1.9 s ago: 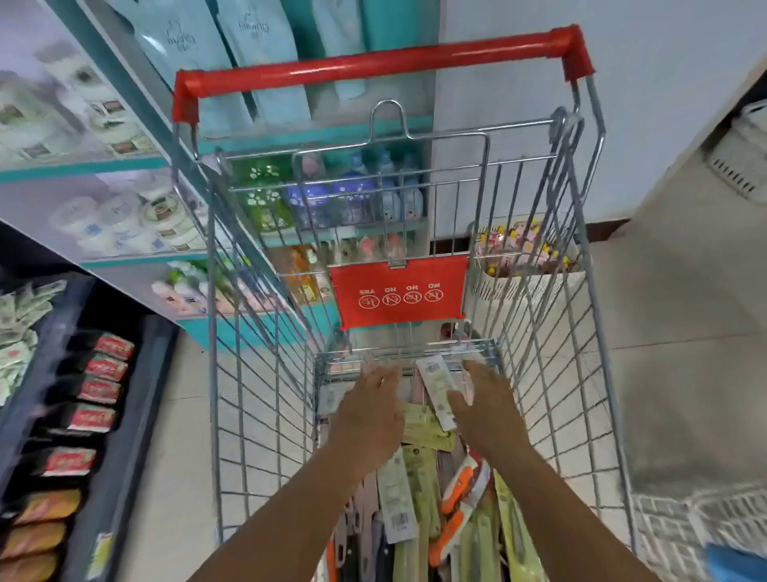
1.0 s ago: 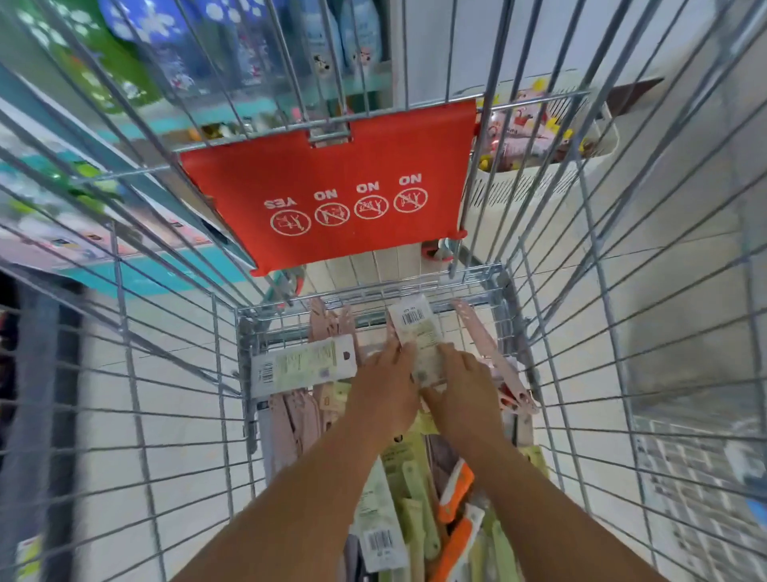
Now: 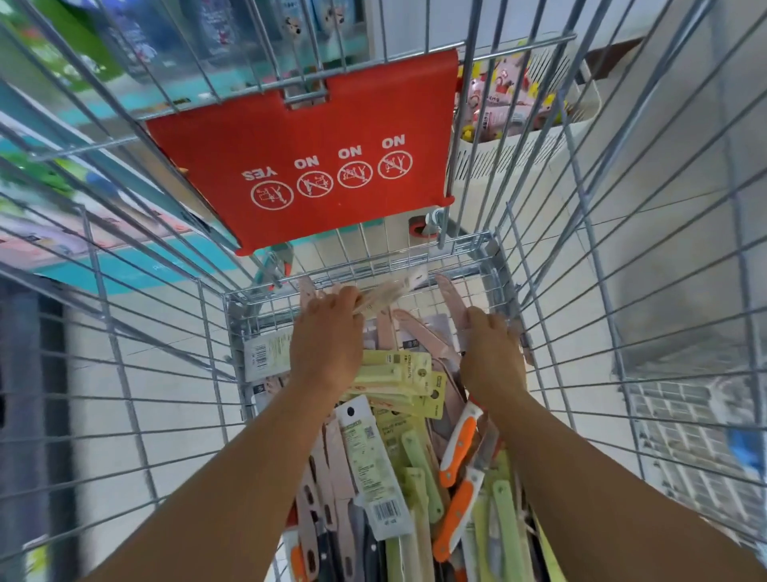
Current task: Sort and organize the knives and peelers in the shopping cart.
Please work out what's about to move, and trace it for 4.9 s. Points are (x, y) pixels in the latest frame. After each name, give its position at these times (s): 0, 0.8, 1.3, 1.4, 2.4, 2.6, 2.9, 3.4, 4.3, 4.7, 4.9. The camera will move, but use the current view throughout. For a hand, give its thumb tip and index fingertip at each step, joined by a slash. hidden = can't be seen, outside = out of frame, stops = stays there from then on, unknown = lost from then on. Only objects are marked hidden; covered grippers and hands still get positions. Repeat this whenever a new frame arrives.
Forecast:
yellow carded beige peeler: (386, 294) (449, 286) (439, 276) (439, 279) (431, 287) stops
carded peeler with white back: (273, 354) (273, 354) (273, 354) (273, 354) (328, 486) (297, 562) stops
bunch of pink knives: (319, 301) (319, 301) (319, 301) (319, 301) (319, 301) (319, 301) (316, 340) (318, 328) (285, 346) (230, 348) (257, 369)
small bunch of pink knives: hidden hidden hidden hidden (369, 355) (372, 365) (377, 342) (354, 327) (345, 324) (298, 329) (289, 334)
left hand: (356, 309)/(361, 296) (403, 308)/(422, 260) (420, 316)/(434, 267) (405, 319)/(414, 265) (339, 441)/(356, 435) (344, 441)/(340, 454) (331, 377)/(304, 359) (331, 365)/(308, 362) (311, 383)/(296, 368) (279, 359)/(280, 350) (331, 356)/(333, 357)
right hand: (476, 357)/(472, 315) (464, 306)/(501, 266) (447, 331)/(461, 288) (445, 335)/(456, 289) (406, 415)/(389, 390) (419, 421)/(406, 417) (412, 389)/(404, 378) (343, 364)/(389, 336) (407, 359)/(405, 345) (383, 358)/(367, 344) (378, 348)/(363, 333)

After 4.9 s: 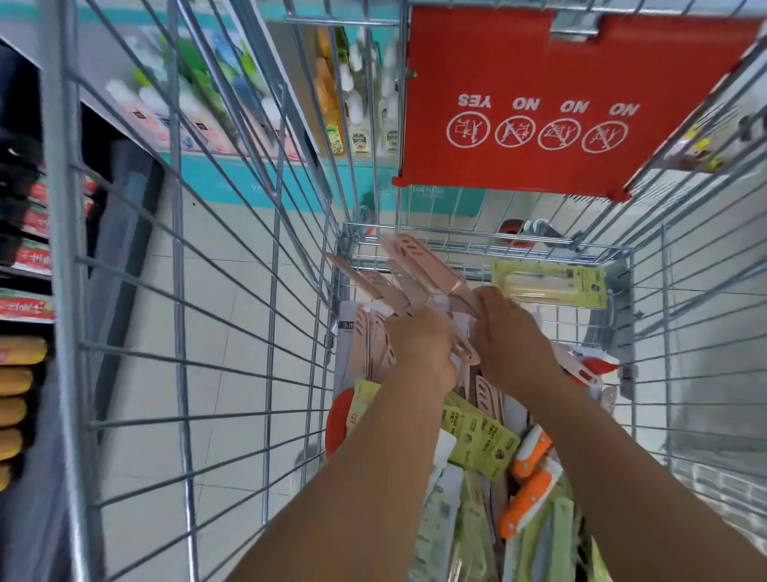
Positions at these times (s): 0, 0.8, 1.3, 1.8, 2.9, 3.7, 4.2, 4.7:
bunch of pink knives: (389, 294) (404, 278) (413, 269) stops
small bunch of pink knives: (431, 271) (413, 252) (423, 259) stops
bunch of pink sheathed knives: (374, 344) (374, 344) (374, 344) (374, 344) (404, 345) (379, 261) (408, 264) (404, 293)
right hand: (484, 322)/(472, 303) (467, 283)/(445, 255) (476, 353)/(473, 332) (459, 355)/(475, 350) (460, 374)/(462, 370) (430, 317)/(423, 284) (460, 281)/(431, 247) (469, 353)/(461, 318)

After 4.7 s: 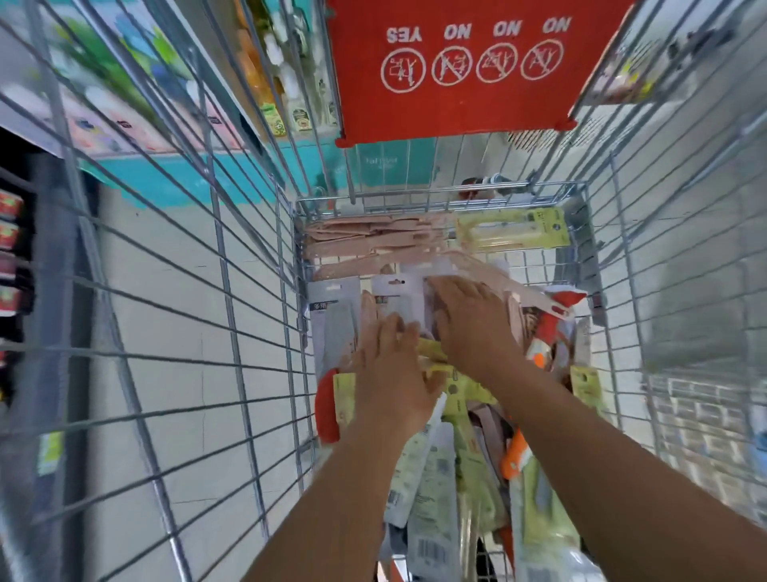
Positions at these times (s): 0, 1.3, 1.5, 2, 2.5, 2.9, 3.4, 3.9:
long pink knife: (509, 284) (509, 284) (509, 284) (509, 284) (527, 265) (535, 256) (488, 237) (413, 243)
yellow carded green peeler: (437, 355) (498, 362) (526, 308) (531, 207) (541, 217) (538, 221) (516, 221) (516, 221)
left hand: (442, 363)/(414, 312) (442, 293)/(439, 252) (441, 303)/(475, 227) (439, 295)/(464, 210) (482, 252)/(535, 178) (480, 241)/(513, 207) (430, 266)/(454, 233) (364, 255)/(383, 197)
right hand: (444, 309)/(431, 276) (514, 304)/(502, 297) (557, 274)/(544, 267) (555, 212)/(583, 178) (527, 285)/(514, 273) (539, 288)/(523, 274) (487, 257)/(477, 240) (427, 285)/(418, 232)

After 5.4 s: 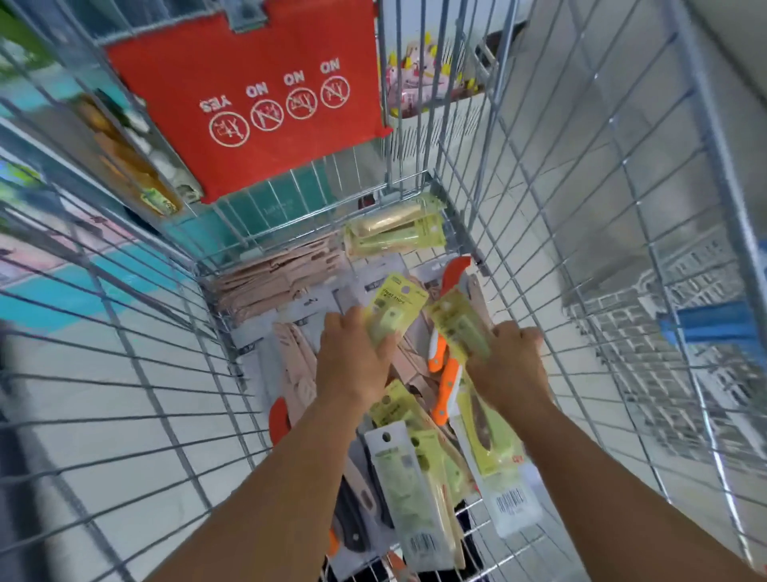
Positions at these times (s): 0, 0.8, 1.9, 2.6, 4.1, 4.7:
yellow carded green peeler: (393, 308) (381, 193) (396, 210) stops
yellow carded peeler: (460, 324) (415, 207) (399, 234) stops
orange knife with red sheath: (439, 342) (439, 342) (439, 342) (438, 319) (303, 354) (303, 354)
yellow carded green knife: (489, 432) (489, 432) (489, 432) hidden (430, 399) (355, 311)
yellow carded beige knife: hidden hidden hidden hidden (490, 413) (430, 311)
left hand: (392, 327)/(364, 309) (377, 208)/(360, 194) (384, 296)/(376, 257) (437, 377)/(444, 325) (442, 415)/(416, 419) (344, 319)/(337, 306)
right hand: (478, 355)/(494, 337) (405, 224)/(403, 224) (426, 276)/(422, 245) (452, 389)/(449, 351) (480, 393)/(478, 364) (437, 292)/(437, 296)

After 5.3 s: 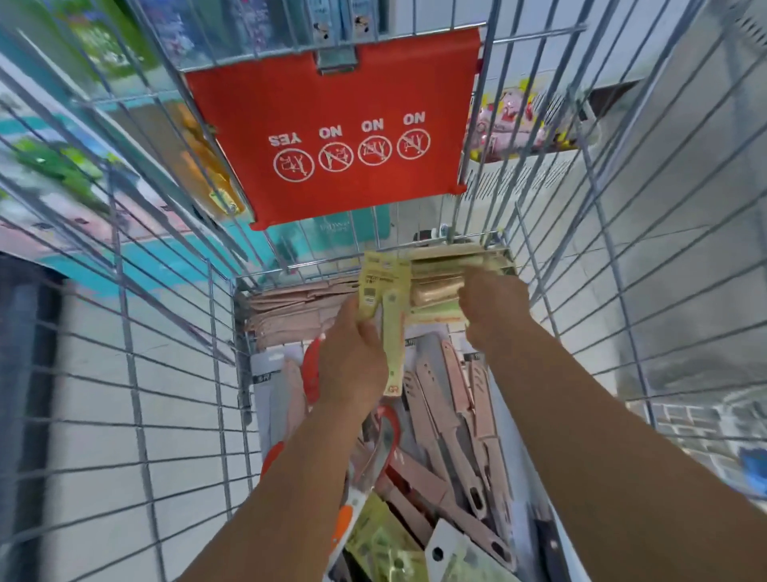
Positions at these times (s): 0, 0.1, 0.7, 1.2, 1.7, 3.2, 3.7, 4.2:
yellow carded green knife: (386, 314) (408, 306) (454, 243) stops
pair of pink knives: (437, 426) (437, 426) (437, 426) (412, 397) (430, 408) (351, 356) (307, 333) (271, 314)
pink sheathed knives: (477, 408) (477, 408) (477, 408) (462, 385) (468, 399) (416, 376) (292, 293) (284, 296)
left hand: (362, 312)/(366, 286) (383, 298)/(385, 267) (408, 310)/(429, 243) (460, 436)/(431, 398) (455, 459)/(415, 423) (385, 387)/(388, 380) unknown
right hand: (455, 277)/(460, 273) (434, 291)/(431, 298) (467, 262)/(466, 258) (475, 406)/(480, 388) (476, 461)/(490, 453) (458, 400)/(456, 399) (346, 306)/(330, 289) (336, 314)/(316, 290)

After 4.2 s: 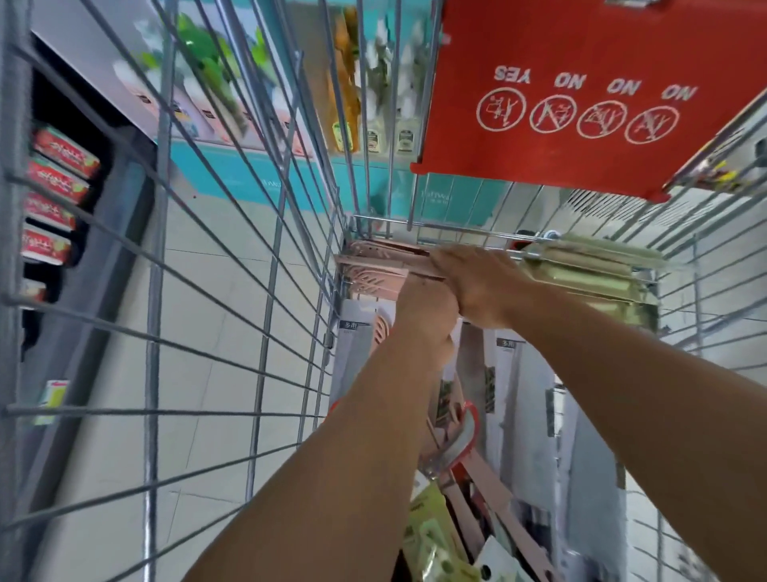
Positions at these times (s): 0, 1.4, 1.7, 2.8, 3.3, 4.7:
pair of pink knives: (386, 265) (412, 286) stops
pink sheathed knives: (401, 251) (429, 267) stops
carded cleaver with black handle: (527, 426) (527, 426) (527, 426) (555, 503) (619, 579) outside
carded peeler with barcode back: (501, 564) (501, 564) (501, 564) (501, 564) (501, 564) (478, 514)
yellow carded tan peeler: hidden outside outside outside outside (395, 576)
left hand: (435, 287)/(434, 276) (526, 579)/(504, 549) outside/(536, 568) (462, 581)/(500, 537) outside/(483, 542) outside/(398, 545)
right hand: (447, 288)/(431, 256) outside/(578, 528) outside/(603, 532) (519, 573)/(568, 551) outside (519, 576)/(513, 563)

